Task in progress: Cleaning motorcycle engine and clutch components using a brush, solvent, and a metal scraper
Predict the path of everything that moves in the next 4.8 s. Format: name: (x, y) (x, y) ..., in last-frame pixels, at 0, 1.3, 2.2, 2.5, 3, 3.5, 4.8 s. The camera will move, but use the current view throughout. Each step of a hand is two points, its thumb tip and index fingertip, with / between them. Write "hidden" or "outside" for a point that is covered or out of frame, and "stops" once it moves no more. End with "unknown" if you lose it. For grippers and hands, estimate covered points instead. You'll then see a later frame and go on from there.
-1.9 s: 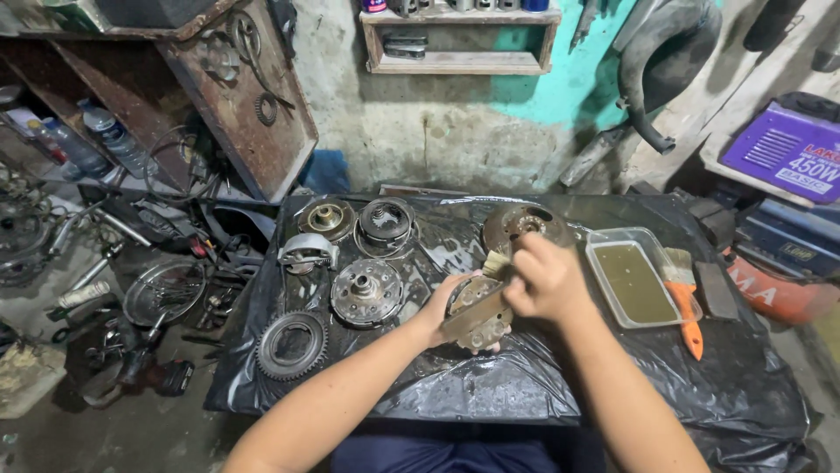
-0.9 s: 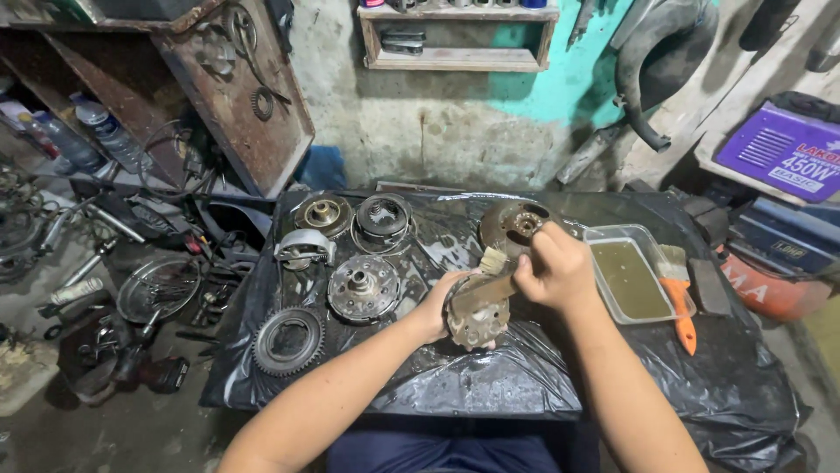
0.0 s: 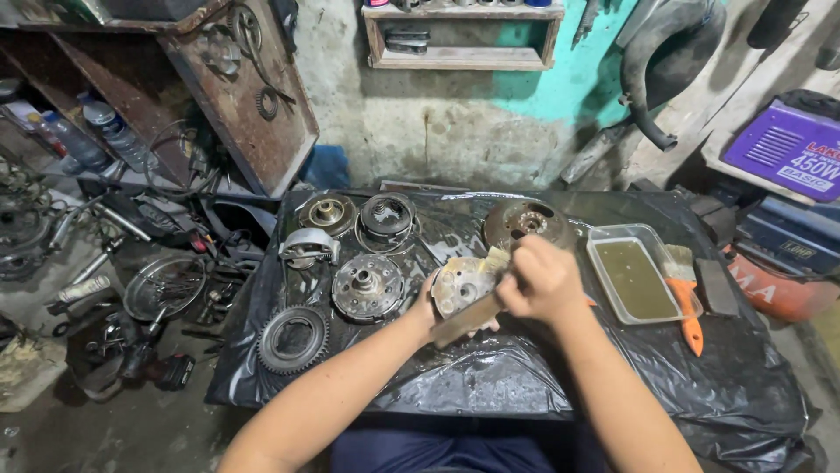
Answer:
round metal clutch plate: (466, 292) (476, 303) (479, 320) (480, 315) (480, 309) (470, 292) (474, 288)
flat rusty metal scraper: (472, 317) (483, 288) (457, 325) (478, 294) (487, 284) (492, 300) (549, 218)
left hand: (469, 251)/(492, 280) (469, 263)/(503, 279) (488, 262)/(502, 284) (486, 265)/(496, 287) (475, 269)/(493, 288) (462, 267)/(479, 282) (463, 244)/(488, 245)
right hand: (506, 273)/(524, 277) (523, 251)/(528, 261) (486, 284)/(504, 289) (515, 258)/(530, 263) (521, 252)/(536, 260) (520, 262)/(539, 267) (582, 207)/(595, 225)

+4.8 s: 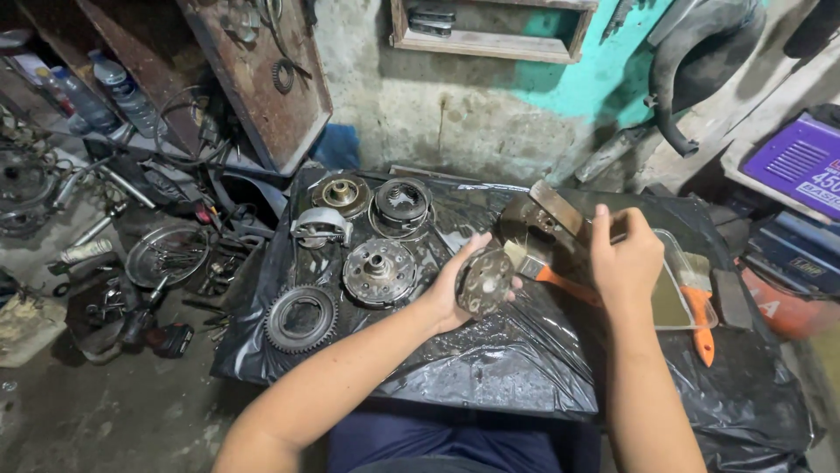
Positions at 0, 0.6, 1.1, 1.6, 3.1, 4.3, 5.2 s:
flat rusty metal scraper: (567, 217) (473, 312) (472, 308) (495, 281) (490, 327) (495, 292) (499, 287)
left hand: (477, 236)/(501, 239) (485, 252)/(500, 257) (473, 242)/(483, 241) (475, 247)/(495, 247) (491, 262)/(510, 262) stops
right hand: (602, 208)/(613, 227) (510, 266)/(513, 276) (514, 267)/(528, 284) (523, 250)/(535, 268) (515, 278)/(516, 259) (534, 266)/(520, 245) (535, 264)/(523, 251)

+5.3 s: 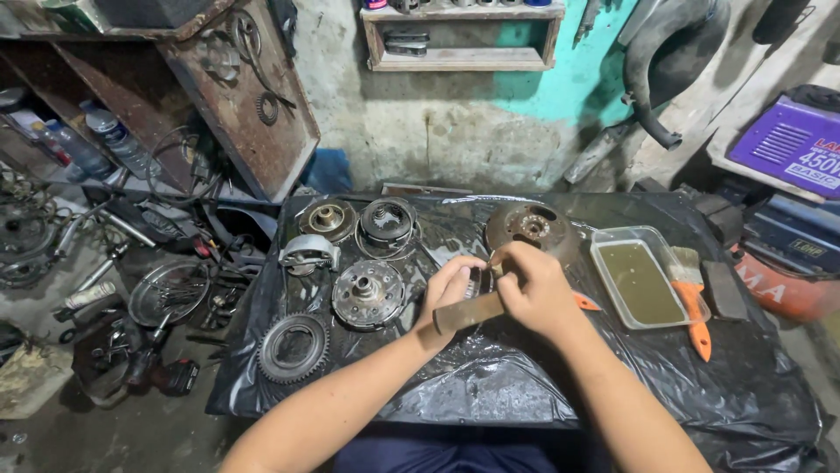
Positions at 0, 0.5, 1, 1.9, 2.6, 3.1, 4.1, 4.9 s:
round metal clutch plate: (476, 285) (478, 284) (478, 282) (474, 297) (478, 304) (478, 304) (482, 283) (483, 284)
flat rusty metal scraper: (476, 309) (480, 302) (483, 297) (495, 281) (485, 286) (486, 287) (483, 297) (484, 301)
right hand: (505, 276)/(491, 265) (509, 272)/(496, 263) (510, 266)/(499, 259) (528, 255)/(522, 246) (515, 256)/(504, 255) (513, 258)/(505, 255) (499, 260)/(498, 259) (510, 260)/(507, 258)

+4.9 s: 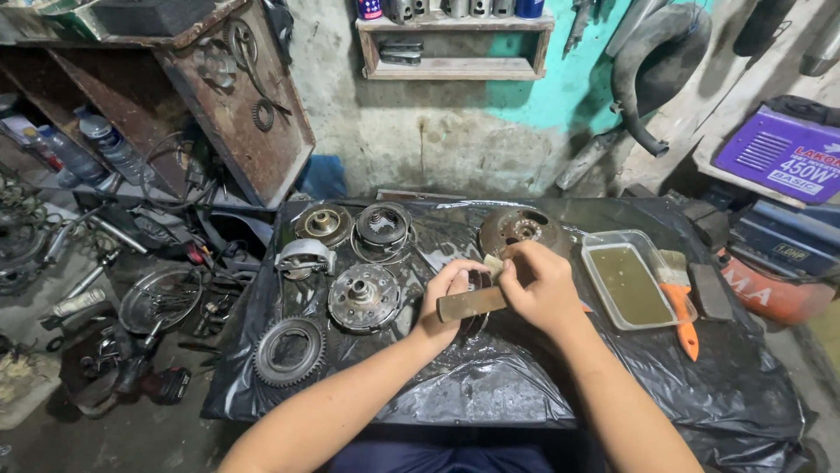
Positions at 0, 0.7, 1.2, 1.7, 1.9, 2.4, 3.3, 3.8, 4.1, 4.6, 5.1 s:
round metal clutch plate: (478, 285) (476, 283) (477, 286) (474, 286) (474, 290) (469, 303) (451, 283) (450, 270) (446, 267) stops
flat rusty metal scraper: (479, 301) (475, 298) (470, 308) (465, 304) (475, 295) (484, 287) (505, 244) (500, 246) (503, 250) (506, 263) (523, 291)
orange-handled paintbrush: (495, 264) (495, 264) (495, 264) (495, 264) (495, 264) (495, 264) (495, 264) (495, 264) (495, 264) (522, 293) (608, 265)
left hand: (464, 268)/(488, 264) (463, 267)/(488, 264) (464, 267)/(486, 263) (462, 266)/(485, 261) (461, 268)/(486, 265) (458, 265)/(482, 266) (437, 250)/(460, 253) (434, 241)/(445, 245) (413, 238)/(464, 245) (408, 239)/(457, 240) (412, 242)/(463, 248)
right hand: (504, 261)/(501, 259) (498, 261)/(495, 261) (492, 265)/(490, 267) (491, 265)/(490, 265) (503, 258)/(501, 258) (512, 255)/(510, 255) (537, 230)/(546, 244) (517, 275)/(545, 263) (526, 290)/(535, 275) (527, 304)/(549, 302) (644, 267)/(644, 263)

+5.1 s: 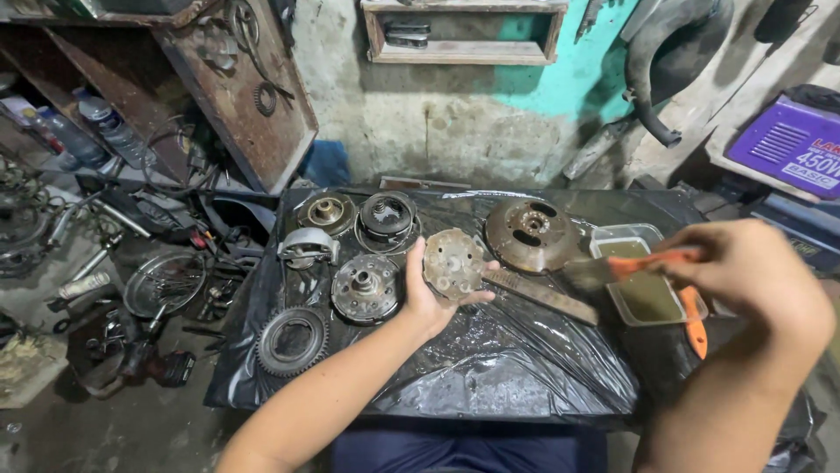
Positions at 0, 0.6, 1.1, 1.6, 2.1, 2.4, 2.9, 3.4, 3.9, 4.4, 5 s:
round metal clutch plate: (453, 263) (461, 268) (465, 271) (465, 271) (465, 270) (464, 269) (459, 268) (463, 273) (452, 267) (446, 255) (439, 248)
orange-handled paintbrush: (627, 265) (641, 221) (548, 218) (506, 228) (511, 227) (504, 240) (503, 250) (508, 249) (517, 246) (503, 242) (503, 245)
left hand: (422, 236)/(474, 242) (429, 236)/(483, 246) (433, 236)/(475, 242) (439, 234)/(475, 240) (432, 236)/(472, 238) (432, 232)/(472, 241) (425, 233)/(468, 240) (429, 235)/(473, 240) (413, 234)/(455, 231) (414, 224)/(443, 223) (408, 224)/(426, 218)
right hand: (663, 267)/(663, 262) (642, 205)/(652, 212) (584, 196)/(575, 192) (525, 212)/(513, 217) (513, 226)/(507, 225) (528, 226)/(513, 232) (508, 235)/(505, 238) (512, 231)/(510, 230) (516, 231)/(512, 233) (519, 227)/(518, 229) (515, 234)/(514, 236)

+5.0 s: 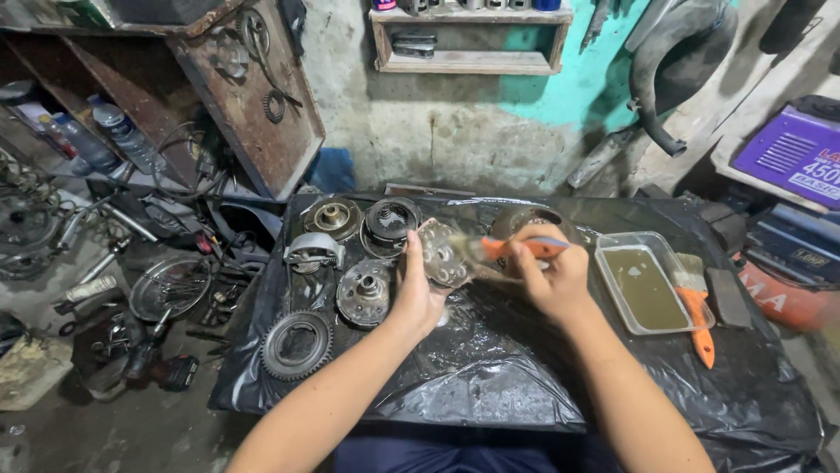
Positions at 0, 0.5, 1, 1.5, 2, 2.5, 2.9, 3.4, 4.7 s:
round metal clutch plate: (442, 255) (446, 257) (444, 264) (446, 255) (446, 260) (449, 262) (455, 268) stops
orange-handled paintbrush: (503, 247) (512, 228) (495, 240) (498, 250) (498, 260) (503, 242) (522, 225) (532, 233) (534, 235)
left hand: (412, 231)/(430, 225) (406, 229)/(440, 224) (393, 236)/(437, 230) (405, 231)/(436, 217) (428, 233)/(438, 218) (431, 233)/(441, 220) (458, 254)/(441, 224) (472, 290)/(465, 252) (466, 294)/(470, 252)
right hand: (518, 242)/(516, 243) (521, 227)/(523, 226) (499, 247)/(499, 242) (507, 245)/(506, 245) (512, 246)/(507, 244) (523, 233)/(517, 230) (534, 222)/(536, 217) (537, 226)/(539, 225) (556, 216)/(549, 215)

